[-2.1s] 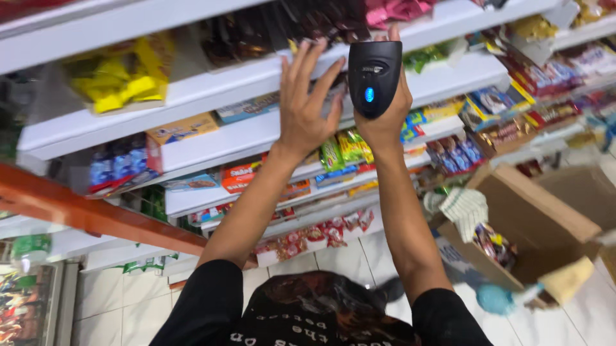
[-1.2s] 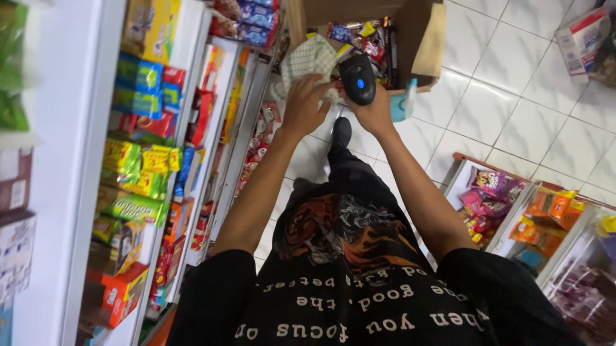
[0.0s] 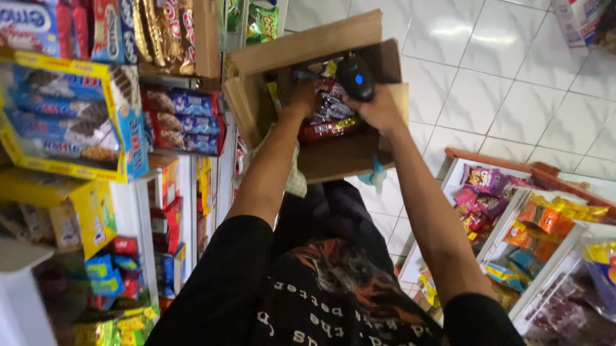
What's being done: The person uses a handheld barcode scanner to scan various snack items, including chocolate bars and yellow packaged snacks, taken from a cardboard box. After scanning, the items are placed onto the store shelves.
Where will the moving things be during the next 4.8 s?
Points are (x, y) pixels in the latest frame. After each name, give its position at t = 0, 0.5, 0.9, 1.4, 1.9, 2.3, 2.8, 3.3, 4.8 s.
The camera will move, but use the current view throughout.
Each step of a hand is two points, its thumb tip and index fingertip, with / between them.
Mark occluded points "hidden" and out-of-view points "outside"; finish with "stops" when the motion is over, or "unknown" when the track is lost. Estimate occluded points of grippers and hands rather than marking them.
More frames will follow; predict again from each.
black handheld barcode scanner: (356, 77) (338, 111) (338, 101) (341, 105) (339, 91) (341, 73) (318, 110) (327, 111) (297, 199)
green and white checkered cloth: (295, 176) (295, 176) (295, 176) (295, 176) (295, 176) (295, 176) (295, 176) (295, 176) (292, 222)
long yellow snack packet: hidden hidden hidden hidden hidden (330, 114) (326, 128) (322, 140) (295, 277)
left hand: (323, 97)/(326, 83) (327, 90)/(331, 80) (322, 94)/(324, 86) (315, 87)/(315, 81) (317, 95)/(316, 81) (336, 107)/(335, 102) (300, 100)/(294, 95) (308, 107)/(310, 100) (285, 277)/(289, 265)
right hand: (344, 101)/(351, 94) (343, 131)/(347, 117) (342, 123)/(345, 105) (345, 123)/(348, 105) (341, 113)/(343, 104) (331, 91)/(334, 91) (327, 126)/(328, 113) (331, 129)/(333, 116) (303, 214)/(307, 198)

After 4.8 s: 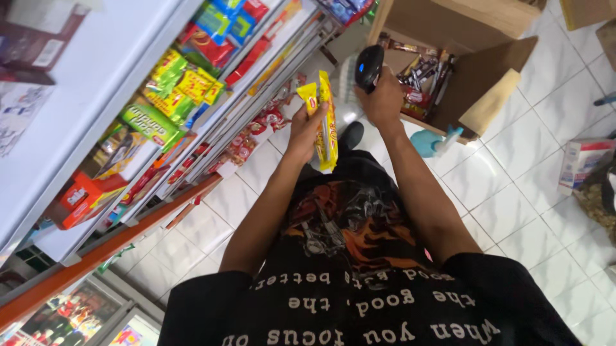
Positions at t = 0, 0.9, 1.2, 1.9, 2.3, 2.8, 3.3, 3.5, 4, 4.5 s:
black handheld barcode scanner: (369, 68) (338, 101) (319, 140) (324, 131) (323, 140) (324, 159) (297, 168) (304, 165) (325, 160) (375, 131)
green and white checkered cloth: (348, 85) (305, 118) (291, 158) (286, 159) (284, 160) (283, 154) (249, 167) (247, 168) (267, 159) (324, 146)
long yellow snack packet: (327, 117) (296, 131) (278, 115) (284, 113) (278, 108) (293, 92) (244, 90) (240, 96) (264, 77) (320, 67)
long yellow snack packet: (314, 115) (286, 143) (263, 142) (269, 153) (269, 145) (284, 146) (276, 149) (278, 152) (286, 120) (321, 135)
left hand: (324, 105)/(329, 105) (294, 134)/(297, 129) (268, 130)/(273, 122) (276, 143)/(270, 127) (280, 137)/(274, 119) (283, 130)/(301, 117) (264, 126)/(276, 114) (271, 129)/(274, 117) (274, 105)/(291, 107) (331, 118)/(337, 105)
right hand: (359, 89)/(377, 72) (313, 123)/(322, 108) (299, 161)/(305, 144) (298, 147)/(308, 141) (304, 158)/(315, 143) (305, 172)/(314, 159) (288, 179)/(289, 156) (292, 176)/(296, 153) (311, 171)/(322, 146) (343, 133)/(356, 128)

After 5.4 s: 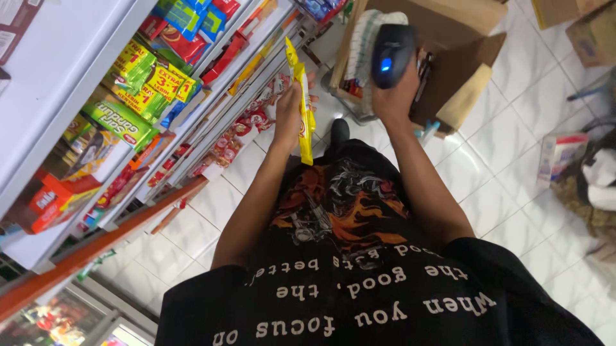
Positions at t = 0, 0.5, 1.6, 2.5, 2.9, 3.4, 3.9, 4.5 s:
black handheld barcode scanner: (393, 55) (340, 58) (301, 109) (301, 110) (293, 87) (270, 91) (242, 157) (221, 186)
green and white checkered cloth: (366, 48) (328, 44) (347, 105) stops
long yellow snack packet: (295, 82) (292, 91) (259, 93) (263, 112) (260, 104) (244, 109) (222, 165) (208, 186)
long yellow snack packet: (305, 117) (305, 125) (267, 125) (251, 137) (261, 136) (239, 150) (231, 182) (219, 201)
left hand: (295, 84)/(307, 73) (286, 92)/(303, 81) (276, 104)/(268, 93) (267, 122)/(256, 102) (265, 115)/(253, 98) (227, 134)/(220, 124) (191, 161)/(217, 154) (167, 190)/(204, 176)
right hand: (374, 69)/(398, 45) (338, 76)/(344, 60) (288, 135)/(293, 107) (315, 123)/(306, 103) (297, 115)/(294, 92) (266, 124)/(264, 103) (261, 173)/(239, 157) (242, 193)/(216, 182)

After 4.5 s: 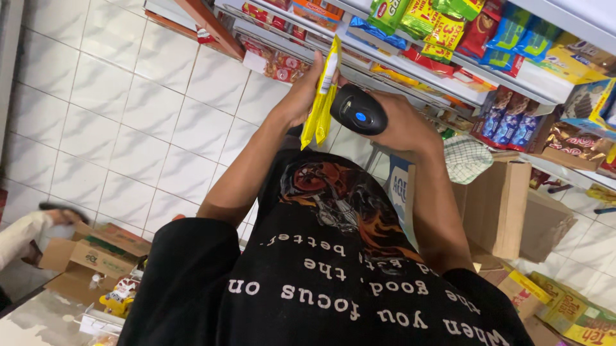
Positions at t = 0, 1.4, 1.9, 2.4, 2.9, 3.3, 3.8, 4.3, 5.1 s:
black handheld barcode scanner: (358, 110) (457, 124) (536, 97) outside outside outside outside outside hidden
long yellow snack packet: (329, 91) (393, 51) outside outside hidden hidden hidden hidden hidden
long yellow snack packet: (316, 106) (373, 74) outside outside outside outside outside outside outside
left hand: (317, 52)/(335, 83) (403, 53)/(391, 39) outside outside outside outside outside outside outside
right hand: (360, 132)/(359, 103) (415, 132)/(440, 98) (485, 56)/(524, 49) outside unknown

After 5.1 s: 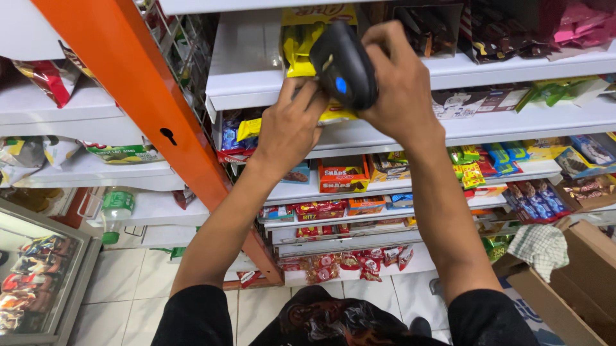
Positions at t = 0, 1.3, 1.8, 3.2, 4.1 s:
black handheld barcode scanner: (344, 65) (405, 151) (327, 132) (480, 298) outside
green and white checkered cloth: (539, 249) (539, 249) (539, 249) (539, 249) (505, 281)
long yellow snack packet: (318, 117) (353, 86) (328, 76) hidden hidden
left hand: (315, 122)/(327, 97) (320, 115)/(316, 94) (322, 120)/(317, 88) (441, 305)/(456, 282) (450, 315)/(447, 303)
right hand: (342, 83)/(354, 54) (381, 110)/(407, 109) (330, 114)/(341, 97) (467, 289)/(467, 275) (508, 333)/(515, 336)

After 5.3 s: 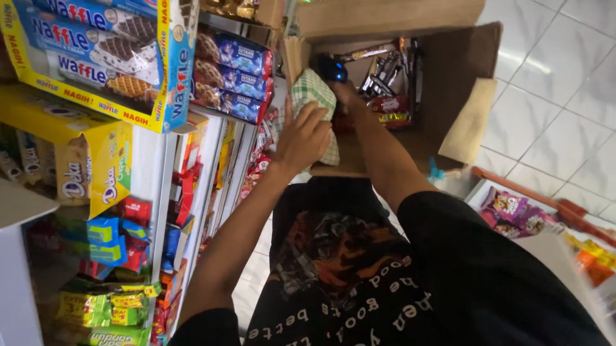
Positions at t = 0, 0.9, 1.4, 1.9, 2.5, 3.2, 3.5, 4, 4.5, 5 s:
black handheld barcode scanner: (330, 69) (332, 68) (370, 60) (383, 67) (357, 69) (358, 79) (357, 118) (367, 226) (377, 239) (372, 261)
green and white checkered cloth: (314, 99) (319, 99) (302, 99) (324, 84) (324, 84) (324, 84) (324, 84) (324, 84) hidden hidden
bunch of dark chocolate bars: hidden hidden (353, 82) (358, 93) (349, 96) (347, 109) (337, 129) (304, 202) (335, 244) (329, 281)
left hand: (331, 133)/(328, 126) (334, 129)/(332, 124) (356, 138)/(355, 119) (361, 120)/(364, 99) (355, 123)/(355, 104) (358, 136)/(354, 115) (343, 157)/(333, 133) (323, 209)/(318, 197) (344, 256)/(336, 243) (334, 293)/(328, 278)
right hand: (326, 80)/(326, 84) (318, 89)/(319, 80) (347, 82)/(362, 76) (370, 82)/(374, 79) (342, 83)/(358, 73) (353, 100)/(358, 84) (357, 140)/(364, 115) (370, 245)/(371, 232) (365, 260)/(370, 246) (341, 277)/(357, 256)

